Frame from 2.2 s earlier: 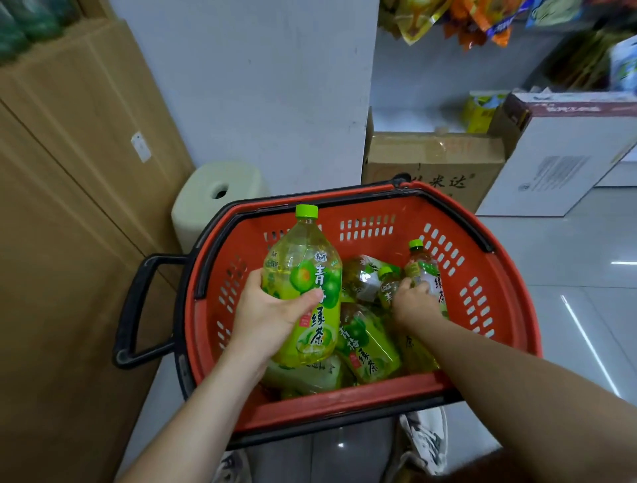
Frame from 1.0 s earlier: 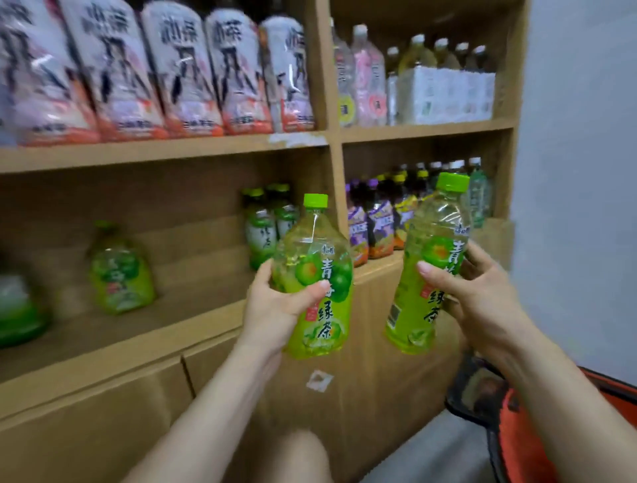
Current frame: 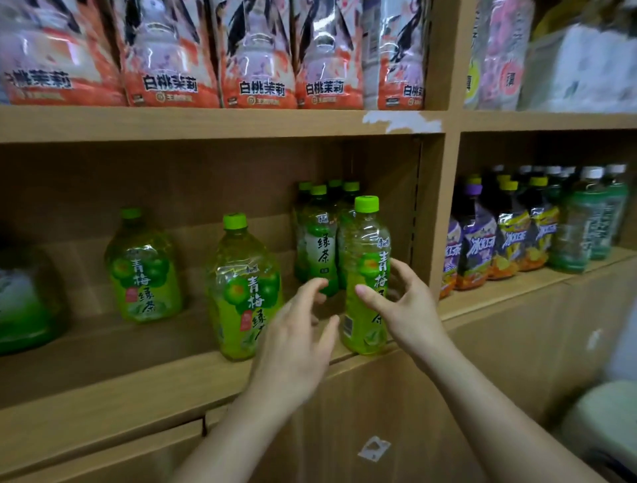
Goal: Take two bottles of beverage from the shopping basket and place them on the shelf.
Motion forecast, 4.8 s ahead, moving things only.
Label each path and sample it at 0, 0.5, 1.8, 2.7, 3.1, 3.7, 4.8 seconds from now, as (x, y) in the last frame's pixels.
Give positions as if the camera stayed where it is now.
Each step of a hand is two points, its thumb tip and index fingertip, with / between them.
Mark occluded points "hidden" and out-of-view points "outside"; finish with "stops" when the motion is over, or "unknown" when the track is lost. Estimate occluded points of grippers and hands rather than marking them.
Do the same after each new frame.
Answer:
large green plum tea bottle: (244, 291) (244, 291) (239, 290) (183, 258) (177, 260) (158, 258) (158, 258)
slim green plum tea bottle: (365, 277) (379, 253) (370, 245) stops
large green plum tea bottle: (142, 267) (142, 267) (142, 267) (123, 265) (120, 266) (59, 276) (59, 276)
left hand: (338, 315)/(328, 272) (375, 288)/(365, 280) (185, 275)/(173, 243) (146, 284)/(95, 251) (141, 286)/(93, 241) (261, 290)/(271, 295) outside
right hand: (348, 286)/(373, 255) (380, 292)/(393, 264) (207, 314)/(269, 240) (190, 276)/(204, 232) (193, 301)/(207, 241) (287, 319)/(297, 298) unknown

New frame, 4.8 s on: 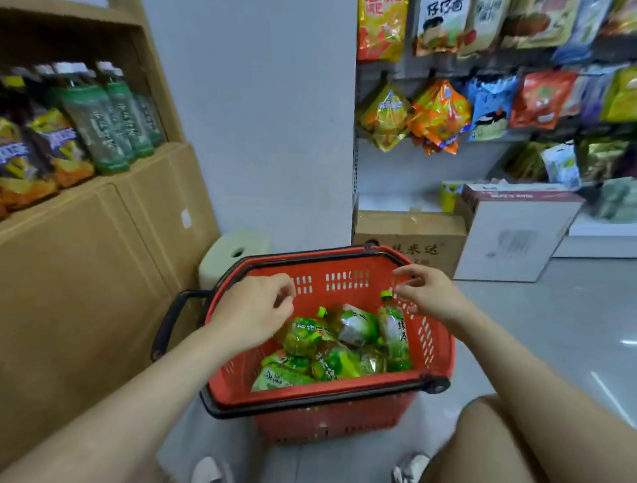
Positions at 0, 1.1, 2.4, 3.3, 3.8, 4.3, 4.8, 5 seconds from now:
large green tea bottle with white-green label: (355, 325) (352, 305) outside hidden hidden hidden hidden hidden
large green plum tea bottle: hidden (350, 338) (144, 256) hidden outside hidden hidden hidden
left hand: (290, 296)/(293, 297) (352, 301)/(347, 285) outside unknown
right hand: (396, 289)/(390, 276) (334, 339)/(362, 314) (137, 264)/(156, 206) unknown

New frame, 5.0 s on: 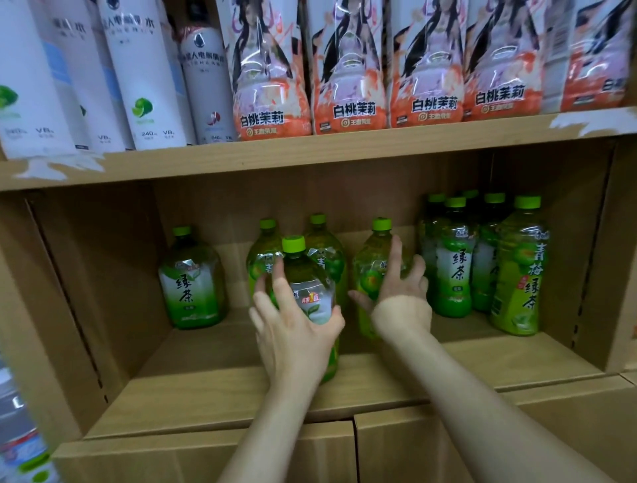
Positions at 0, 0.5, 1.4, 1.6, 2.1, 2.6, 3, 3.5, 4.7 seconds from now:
large green tea bottle with white-green label: (302, 309) (302, 312) (241, 313) (203, 312) (180, 301) (177, 295) stops
large green plum tea bottle: (379, 279) (369, 261) stops
left hand: (341, 311)/(278, 261) (349, 328)/(281, 262) (260, 340)/(187, 291) (218, 340)/(151, 286) (191, 345)/(186, 300) (176, 367)/(174, 315) (212, 336)/(221, 360) (587, 421)/outside unknown
right hand: (352, 288)/(400, 234) (370, 287)/(384, 263) (250, 342)/(256, 294) (207, 345)/(214, 303) (195, 332)/(193, 289) (189, 328)/(192, 290) (262, 326)/(252, 300) outside unknown

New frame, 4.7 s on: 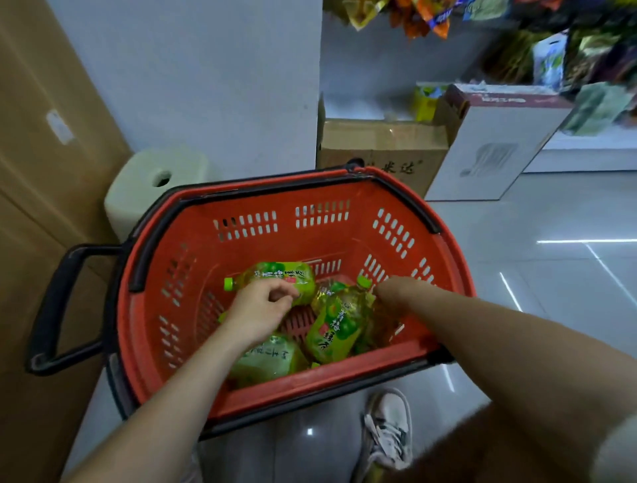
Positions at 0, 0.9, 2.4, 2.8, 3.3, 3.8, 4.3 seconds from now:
slim green tea bottle with white-green label: (376, 314) (285, 275) (194, 237) hidden hidden hidden hidden
large green plum tea bottle: (336, 325) (336, 325) (317, 231) outside hidden hidden hidden
left hand: (291, 295)/(302, 294) (310, 285)/(289, 266) (250, 255)/(214, 207) unknown
right hand: (382, 327)/(386, 312) (351, 301)/(358, 280) (353, 264)/(336, 155) (98, 361)/(58, 27) unknown

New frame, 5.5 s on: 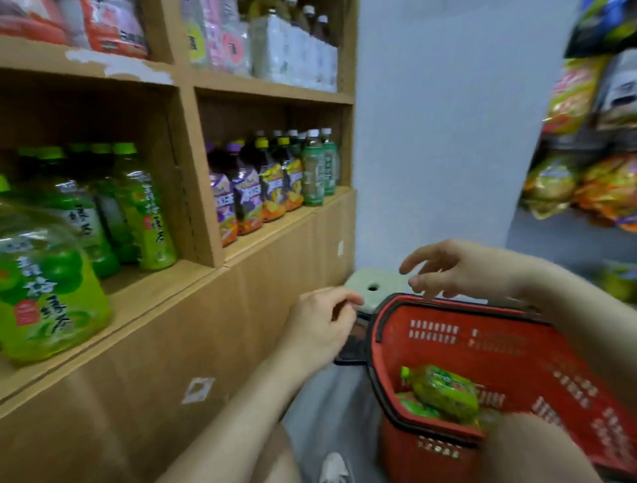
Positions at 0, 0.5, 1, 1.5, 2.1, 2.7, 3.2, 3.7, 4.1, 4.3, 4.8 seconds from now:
large pale-label grape green tea bottle: (436, 416) (436, 416) (451, 445) (481, 374) (510, 366) (534, 340) (487, 277) (256, 247) outside outside outside
large green plum tea bottle: (443, 390) (443, 390) (443, 390) (442, 390) (441, 389) (457, 391) (398, 313) (67, 325) outside outside outside
left hand: (350, 304)/(365, 305) (438, 340)/(450, 341) (417, 447)/(450, 417) (488, 395)/(461, 356) (419, 390)/(419, 368) (458, 358)/(452, 356) (396, 253)/(382, 250) outside/(11, 164) outside unknown
right hand: (405, 281)/(398, 278) (524, 341)/(517, 339) (475, 368)/(470, 365) (484, 360)/(502, 366) (501, 346)/(524, 344) (512, 323)/(542, 305) (475, 259)/(503, 219) (238, 225)/(272, 169) outside outside outside

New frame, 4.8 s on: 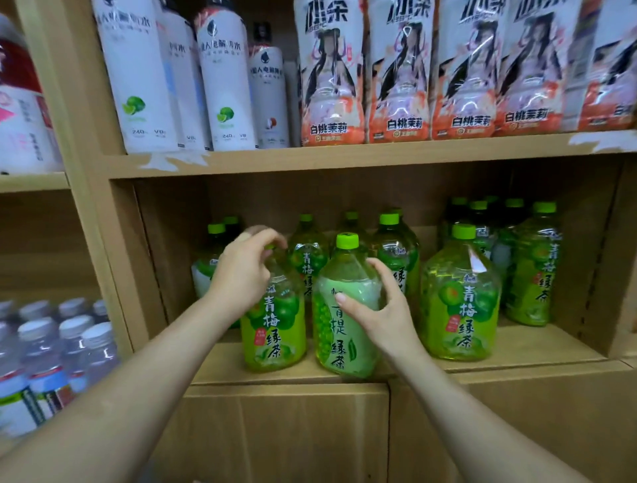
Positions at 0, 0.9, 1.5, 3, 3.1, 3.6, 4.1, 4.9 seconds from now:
slim green tea bottle with white-green label: (393, 259) (421, 250) (624, 278) (497, 263) (495, 263) (500, 267) stops
large green plum tea bottle: (461, 296) (461, 296) (468, 298) (433, 284) (433, 284) (433, 284) (427, 282) (408, 267)
large pale-label grape green tea bottle: (346, 309) (340, 302) (340, 302) (340, 302) (340, 302) (340, 302) (341, 299) (360, 271)
large green plum tea bottle: (272, 311) (258, 307) stops
left hand: (252, 264)/(283, 247) (377, 305)/(353, 240) (531, 291)/(508, 234) (495, 292)/(473, 277) (494, 292)/(469, 275) (464, 331)/(473, 291) (373, 335)/(354, 261) (387, 293)/(358, 238)
right hand: (332, 298)/(359, 256) (388, 234)/(413, 168) (571, 236)/(607, 162) (522, 307)/(546, 273) (521, 311)/(546, 275) (534, 295)/(556, 261) (403, 295)/(455, 245) (399, 294)/(438, 246)

